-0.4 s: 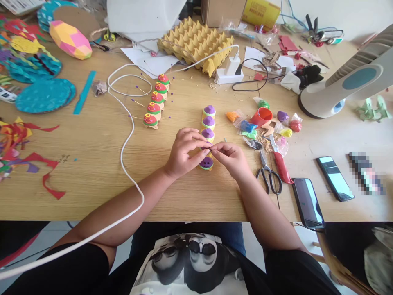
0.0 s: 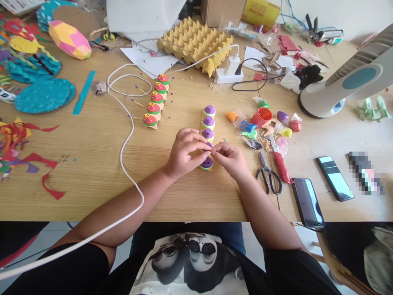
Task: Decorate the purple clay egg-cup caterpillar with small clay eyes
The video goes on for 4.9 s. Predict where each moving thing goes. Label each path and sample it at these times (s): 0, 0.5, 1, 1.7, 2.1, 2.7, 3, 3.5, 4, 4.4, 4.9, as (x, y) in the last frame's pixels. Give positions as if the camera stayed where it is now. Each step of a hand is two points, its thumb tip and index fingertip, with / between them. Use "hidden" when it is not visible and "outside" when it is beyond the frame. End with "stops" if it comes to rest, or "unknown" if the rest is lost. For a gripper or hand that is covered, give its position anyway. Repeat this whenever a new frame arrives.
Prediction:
right hand: (209, 152)/(211, 153) (209, 151)/(211, 154) (223, 141)/(224, 147) (209, 151)/(210, 151) (213, 148)/(213, 152) (212, 149)/(212, 152) stops

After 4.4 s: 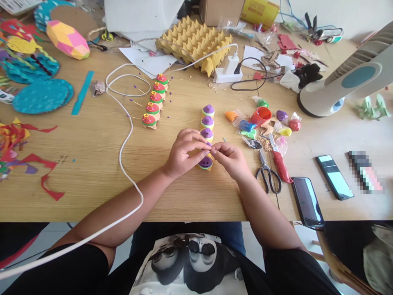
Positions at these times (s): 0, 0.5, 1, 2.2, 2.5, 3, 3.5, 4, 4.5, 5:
tiny black clay eye: (210, 149) (210, 149) (216, 140) (210, 134) stops
left hand: (209, 150)/(210, 150) (209, 149)/(209, 150) (202, 138)/(205, 131) (201, 140)/(207, 127) stops
right hand: (209, 150)/(209, 153) (209, 150)/(210, 151) (215, 140)/(217, 143) (211, 135)/(212, 137) (211, 135)/(212, 137) (211, 136)/(212, 138) (214, 137)/(210, 133) (218, 138)/(207, 134) (219, 139)/(210, 137) (219, 138)/(210, 136)

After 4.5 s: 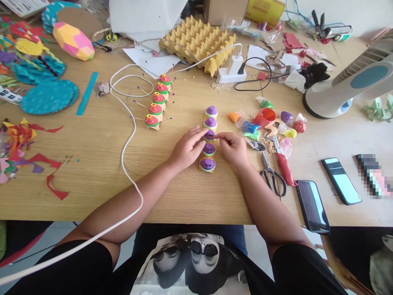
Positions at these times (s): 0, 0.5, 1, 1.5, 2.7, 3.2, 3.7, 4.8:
left hand: (204, 141)/(210, 129) (204, 141)/(210, 129) (204, 141)/(210, 129) (206, 144)/(208, 134) (208, 148)/(206, 145) (200, 139)/(201, 136) (206, 145)/(208, 141) (212, 152)/(212, 151)
right hand: (222, 140)/(213, 138) (222, 140)/(213, 137) (221, 138)/(212, 135) (251, 120)/(221, 118) (210, 148)/(209, 149) (232, 132)/(229, 142) (223, 142)/(217, 154) (214, 154)/(214, 154)

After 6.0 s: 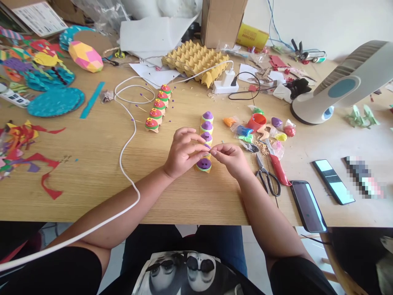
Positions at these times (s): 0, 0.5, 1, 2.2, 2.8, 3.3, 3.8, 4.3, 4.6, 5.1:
left hand: (208, 151)/(208, 150) (208, 151)/(207, 151) (200, 139)/(203, 135) (201, 141)/(204, 137) (199, 141)/(202, 139) (199, 141)/(204, 139) (198, 141)/(203, 139) (198, 140)/(204, 139) (198, 140)/(203, 139) (194, 140)/(205, 141)
right hand: (210, 152)/(210, 153) (209, 152)/(209, 154) (213, 144)/(214, 146) (205, 141)/(209, 142) (206, 141)/(208, 143) (206, 141)/(208, 143) (210, 138)/(213, 137) (207, 140)/(213, 131) (210, 139)/(213, 132) (211, 139)/(214, 132)

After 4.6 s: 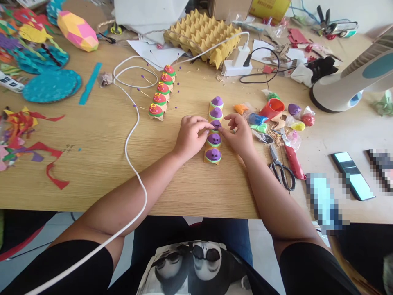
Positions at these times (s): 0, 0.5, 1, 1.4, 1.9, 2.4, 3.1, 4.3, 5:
thin blue sculpting tool: hidden hidden hidden (239, 141) (237, 138) (230, 127) (230, 130) (231, 129) (233, 127)
right hand: (220, 128)/(224, 120) (221, 128)/(225, 121) (220, 130)/(224, 122) (237, 128)/(238, 127) (241, 143)/(240, 144) (235, 128)/(229, 129) (236, 128)/(231, 130) (235, 130)/(231, 131) (237, 128)/(234, 129)

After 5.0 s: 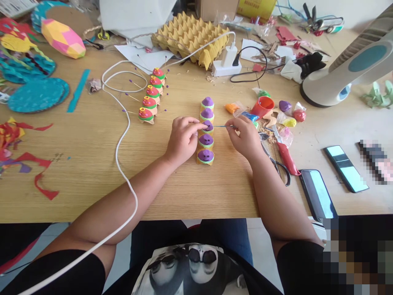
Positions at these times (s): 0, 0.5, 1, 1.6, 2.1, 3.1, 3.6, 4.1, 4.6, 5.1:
thin blue sculpting tool: (223, 126) (223, 129) (222, 129) (223, 128) (220, 131) (223, 138) (227, 144) stops
left hand: (194, 131)/(207, 128) (192, 131)/(203, 127) (193, 131)/(203, 128) (191, 131)/(200, 126) (190, 130)/(199, 125) (187, 128)/(195, 121) stops
right hand: (228, 127)/(225, 128) (226, 130)/(222, 131) (226, 129)/(223, 131) (227, 130)/(224, 131) (225, 131)/(220, 132) (228, 140)/(228, 141) (245, 124)/(241, 123) (266, 119)/(260, 119) (250, 136)/(249, 136) (257, 115)/(256, 116)

